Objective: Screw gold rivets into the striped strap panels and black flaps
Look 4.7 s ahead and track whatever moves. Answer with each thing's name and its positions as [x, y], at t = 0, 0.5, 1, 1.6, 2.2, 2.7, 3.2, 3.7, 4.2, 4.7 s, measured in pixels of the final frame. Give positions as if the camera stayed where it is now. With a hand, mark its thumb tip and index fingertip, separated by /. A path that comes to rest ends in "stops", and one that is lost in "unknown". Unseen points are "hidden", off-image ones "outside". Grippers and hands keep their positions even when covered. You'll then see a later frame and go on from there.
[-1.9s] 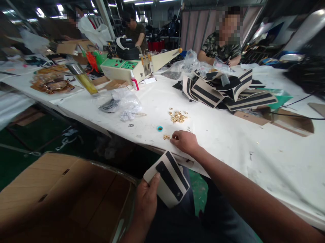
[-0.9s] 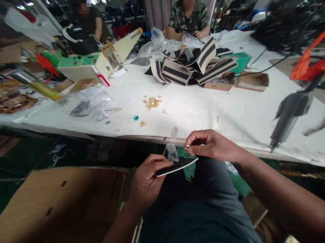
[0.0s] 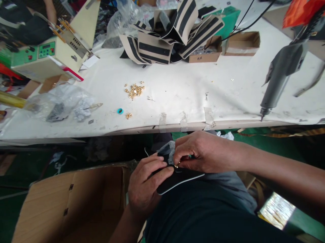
striped panel with black back and wrapped handle: [179, 178] [177, 180] [176, 179] [180, 180] [179, 178] [179, 172] [182, 150] [176, 147] stops
left hand: [166, 174]/[173, 172] [168, 177]/[174, 173] [169, 184]/[173, 178] [172, 182]/[174, 174] [171, 180]/[175, 175] [168, 174]/[175, 169] [176, 135]/[179, 131] [176, 118]/[178, 116] [173, 120]/[175, 117] [178, 122]/[177, 116]
right hand: [182, 164]/[180, 172] [175, 167]/[176, 169] [180, 164]/[180, 167] [179, 167]/[180, 173] [178, 167]/[180, 163] [188, 177]/[181, 166] [184, 135]/[184, 136] [181, 118]/[182, 120] [179, 119]/[182, 121] [178, 119]/[181, 120]

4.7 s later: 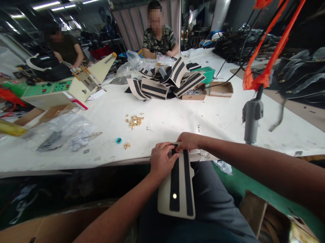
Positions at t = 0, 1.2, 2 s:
striped panel with black back and wrapped handle: [177, 182] [177, 172] [177, 172]
right hand: [176, 152]/[179, 152] [217, 114]/[215, 114] [215, 122]/[220, 123]

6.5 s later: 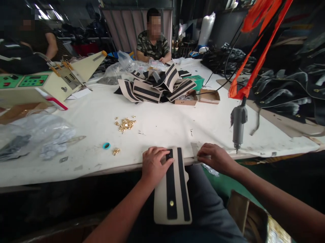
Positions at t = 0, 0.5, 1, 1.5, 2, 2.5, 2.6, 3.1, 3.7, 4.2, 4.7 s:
gray electric screwdriver: [239, 125] [239, 125] [239, 125] [239, 125] [239, 125] [236, 123] [235, 120] [181, 129] [180, 129] [175, 129] [176, 131]
right hand: [200, 157]/[200, 158] [197, 154]/[198, 157] [171, 156]/[171, 159] [170, 156]/[171, 157] [200, 141]/[201, 138] [225, 126]/[228, 128] [218, 126]/[222, 128] [162, 137]/[170, 142] [162, 139]/[168, 145] [159, 144]/[166, 147] [161, 147]/[167, 145]

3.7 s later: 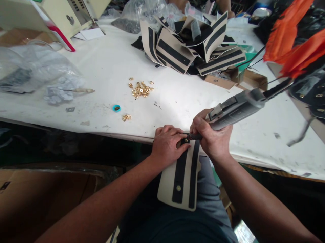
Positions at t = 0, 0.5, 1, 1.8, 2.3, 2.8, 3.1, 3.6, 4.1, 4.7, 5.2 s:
striped panel with black back and wrapped handle: [179, 173] [180, 174] [179, 172] [178, 173] [178, 173] [178, 172] [178, 172] [178, 172] [179, 172] [183, 169] [187, 173]
gray electric screwdriver: [231, 112] [227, 110] [231, 114] [225, 113] [221, 114] [226, 122] [226, 119] [225, 116] [233, 116] [288, 142] [284, 129]
left hand: [189, 145]/[187, 137] [189, 143]/[187, 137] [188, 143]/[186, 137] [188, 143]/[186, 137] [188, 142]/[186, 137] [190, 144]/[186, 138] [190, 144]/[186, 138] [190, 144]/[186, 139] [190, 144]/[186, 138] [188, 144]/[186, 136] [187, 144]/[181, 142]
right hand: [194, 118]/[198, 128] [188, 124]/[196, 131] [193, 129]/[199, 128] [189, 126]/[196, 128] [185, 126]/[192, 128] [190, 125]/[199, 130] [190, 126]/[198, 130] [188, 124]/[195, 128] [190, 125]/[199, 129] [269, 141]/[262, 139] [197, 172]/[198, 163]

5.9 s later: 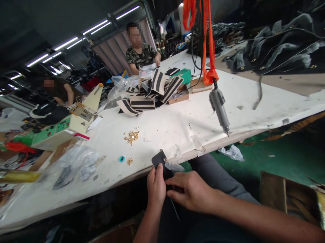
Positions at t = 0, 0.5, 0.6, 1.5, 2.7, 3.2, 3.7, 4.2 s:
striped panel with black back and wrapped handle: [166, 177] [171, 183] [171, 187] [173, 179] [162, 178] [166, 174] [169, 170] [168, 170]
gold rivet fitting: [166, 161] [169, 165] [166, 163] [156, 155] [146, 159] [152, 157] [158, 154] [157, 153]
left hand: [161, 162]/[166, 166] [162, 171]/[167, 165] [161, 170]/[166, 165] [149, 157]/[152, 156] [142, 163]/[146, 162] [148, 160]/[152, 157] [173, 182]/[177, 180] [171, 179]/[177, 180]
right hand: [170, 191]/[164, 180] [172, 168]/[169, 169] [173, 171]/[167, 169] [183, 166]/[179, 156] [178, 195]/[174, 193] [182, 186]/[178, 187] [179, 180]/[177, 182] [179, 182]/[177, 182]

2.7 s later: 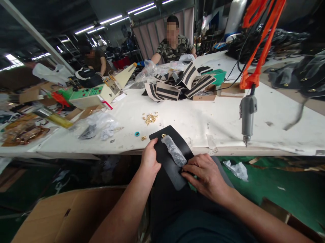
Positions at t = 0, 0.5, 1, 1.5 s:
gold rivet fitting: [164, 136] [167, 137] [172, 138] [173, 137]
left hand: [158, 139]/[162, 139] [163, 139]/[167, 139] [180, 164]/[183, 165] [180, 160]/[183, 164]
right hand: [186, 173]/[182, 170] [188, 169]/[184, 169] [186, 165]/[183, 166] [185, 166]/[183, 165]

